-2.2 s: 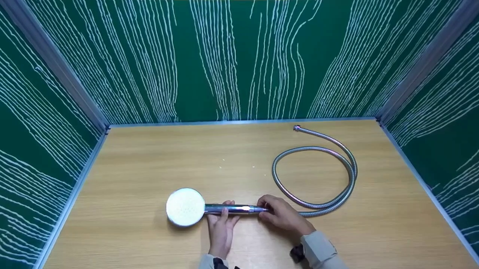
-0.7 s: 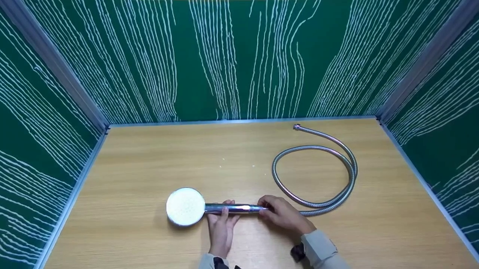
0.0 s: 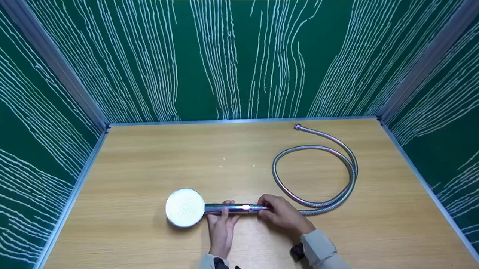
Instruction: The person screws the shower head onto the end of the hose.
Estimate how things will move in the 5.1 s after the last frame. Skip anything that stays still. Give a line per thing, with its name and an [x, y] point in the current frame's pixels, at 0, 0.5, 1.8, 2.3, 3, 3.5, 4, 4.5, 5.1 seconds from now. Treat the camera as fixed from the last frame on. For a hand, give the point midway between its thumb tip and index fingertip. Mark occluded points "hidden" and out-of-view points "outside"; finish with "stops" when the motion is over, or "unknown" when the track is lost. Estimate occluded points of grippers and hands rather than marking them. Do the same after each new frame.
chrome shower head with round white face: [201, 208] [201, 208] [201, 208] [201, 209] [201, 209] [203, 206] [204, 203] [204, 203] [207, 196]

